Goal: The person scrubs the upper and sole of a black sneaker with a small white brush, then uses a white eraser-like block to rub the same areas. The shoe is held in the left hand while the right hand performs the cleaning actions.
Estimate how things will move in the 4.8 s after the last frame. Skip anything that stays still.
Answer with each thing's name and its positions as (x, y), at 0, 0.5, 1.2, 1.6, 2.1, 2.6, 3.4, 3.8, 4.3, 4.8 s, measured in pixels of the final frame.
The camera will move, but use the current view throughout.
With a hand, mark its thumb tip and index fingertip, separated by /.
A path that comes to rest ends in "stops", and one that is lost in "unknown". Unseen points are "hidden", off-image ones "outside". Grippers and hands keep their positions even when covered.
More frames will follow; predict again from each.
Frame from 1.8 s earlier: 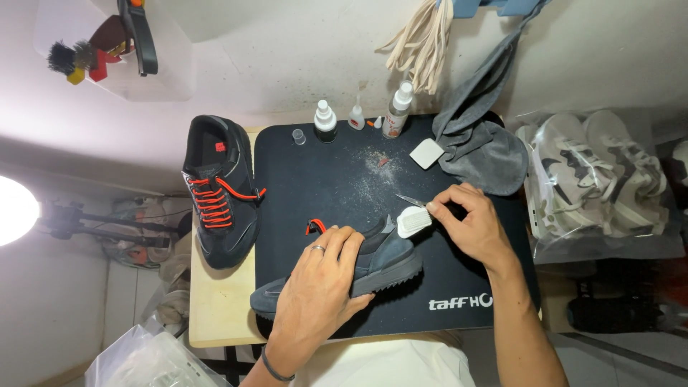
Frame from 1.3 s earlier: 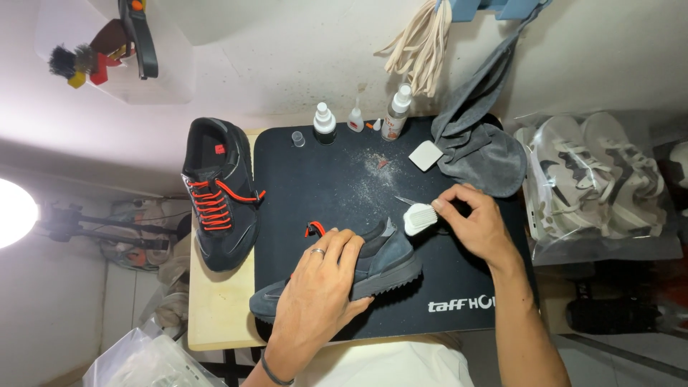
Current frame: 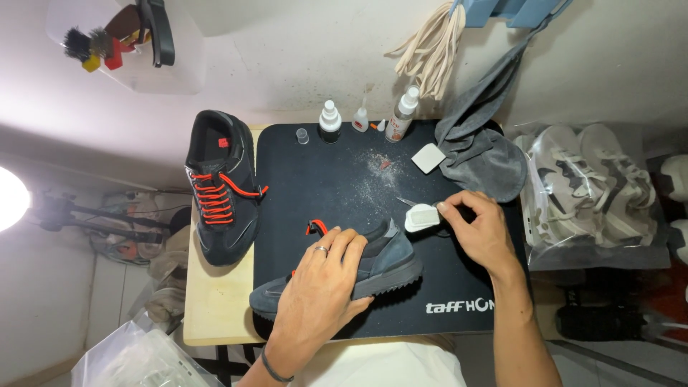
black sneaker with orange laces: (349, 274) (350, 275) (348, 275) (348, 274) (349, 274) (349, 276) (351, 276) (339, 264) (305, 222) (321, 228)
small white brush with black handle: (436, 215) (432, 241) (429, 234) (415, 251) (431, 229) (433, 236) (442, 230) (441, 216) (409, 193) (434, 205)
left hand: (367, 302)/(362, 243) (367, 302)/(362, 245) (366, 301)/(361, 243) (365, 301)/(360, 242) (366, 302)/(361, 242) (366, 303)/(362, 245) (369, 303)/(363, 247) (338, 296)/(323, 259) (344, 244)/(273, 224) (362, 247)/(296, 250)
right hand: (442, 205)/(441, 211) (433, 228)/(432, 235) (440, 225)/(441, 235) (422, 240)/(428, 250) (442, 225)/(445, 233) (438, 230)/(436, 236) (450, 225)/(449, 232) (454, 214)/(449, 220) (420, 200)/(419, 196) (443, 209)/(441, 203)

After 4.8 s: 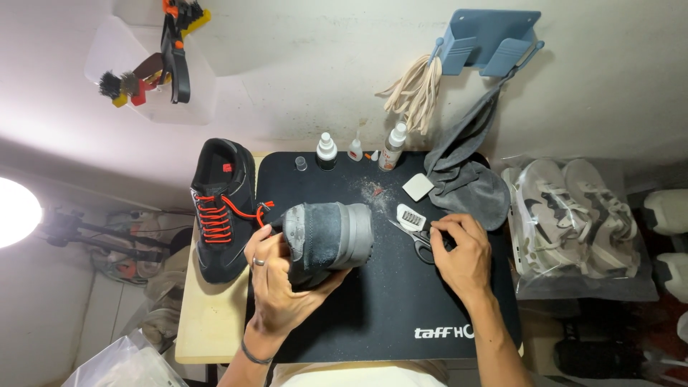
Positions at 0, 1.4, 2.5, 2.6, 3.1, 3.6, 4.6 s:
black sneaker with orange laces: (318, 243) (322, 274) (313, 288) (314, 289) (312, 294) stops
white eraser block: (417, 187) (407, 225) (376, 233) (370, 239) (363, 248) (370, 235) (373, 228)
left hand: (355, 263)/(294, 263) (347, 295)/(325, 261) (334, 252)/(310, 267) (336, 249)/(308, 267) (333, 249)/(314, 272) (332, 252)/(323, 277) (334, 255)/(328, 278)
right hand: (435, 231)/(433, 225) (400, 233)/(407, 205) (377, 245)/(377, 226) (372, 250)/(372, 231) (362, 255)/(368, 244) (365, 241)/(373, 230) (373, 234)/(378, 222)

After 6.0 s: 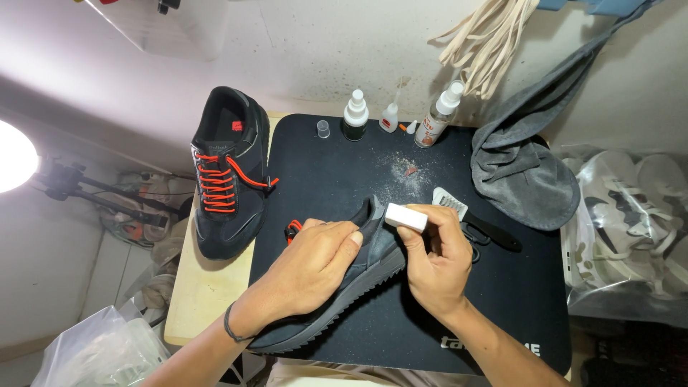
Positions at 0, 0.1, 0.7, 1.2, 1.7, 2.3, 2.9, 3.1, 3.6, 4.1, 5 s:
white eraser block: (405, 218) (401, 222) (384, 252) (409, 221) (414, 223) (398, 245) (405, 246) (420, 214) (421, 219) (418, 229) (413, 226)
left hand: (359, 232)/(333, 259) (359, 232)/(336, 259) (357, 231)/(331, 256) (359, 232)/(333, 259) (358, 232)/(335, 259) (365, 241)/(345, 266) (368, 250)/(348, 273) (369, 250)/(349, 272) (368, 248)/(346, 270) (365, 242)/(343, 267) (361, 239)/(339, 264)
right hand: (404, 225)/(408, 210) (398, 228)/(402, 213) (391, 252)/(386, 243) (408, 228)/(411, 213) (410, 231)/(416, 217) (398, 251)/(400, 235) (407, 253)/(408, 237) (419, 222)/(423, 207) (419, 228)/(423, 212) (417, 235)/(421, 222) (413, 235)/(419, 222)

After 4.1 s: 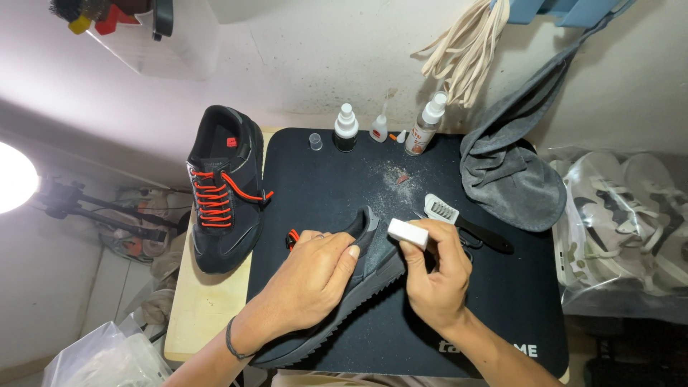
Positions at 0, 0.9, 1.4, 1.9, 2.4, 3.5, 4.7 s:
white eraser block: (407, 233) (402, 230) (408, 220) (407, 216) (400, 214) (373, 258) (379, 249)
left hand: (356, 248)/(336, 273) (352, 245)/(332, 271) (354, 247)/(334, 272) (356, 248)/(338, 273) (357, 248)/(339, 273) (353, 247)/(337, 271) (348, 238)/(326, 263)
right hand: (406, 239)/(410, 227) (403, 239)/(408, 226) (407, 227)/(412, 216) (408, 222)/(410, 211) (403, 219)/(403, 206) (374, 267)/(377, 251) (376, 253)/(384, 241)

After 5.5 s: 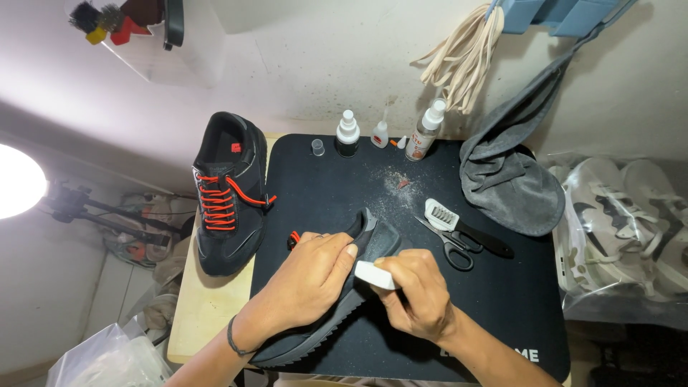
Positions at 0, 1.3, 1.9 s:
black sneaker with orange laces: (334, 293) (353, 242) (341, 259)
white eraser block: (375, 275) (443, 213) (417, 268)
left hand: (354, 246)/(336, 273) (359, 248)/(358, 248) (387, 235)/(355, 262)
right hand: (375, 281)/(380, 265) (447, 221)/(447, 201) (415, 274)/(419, 255)

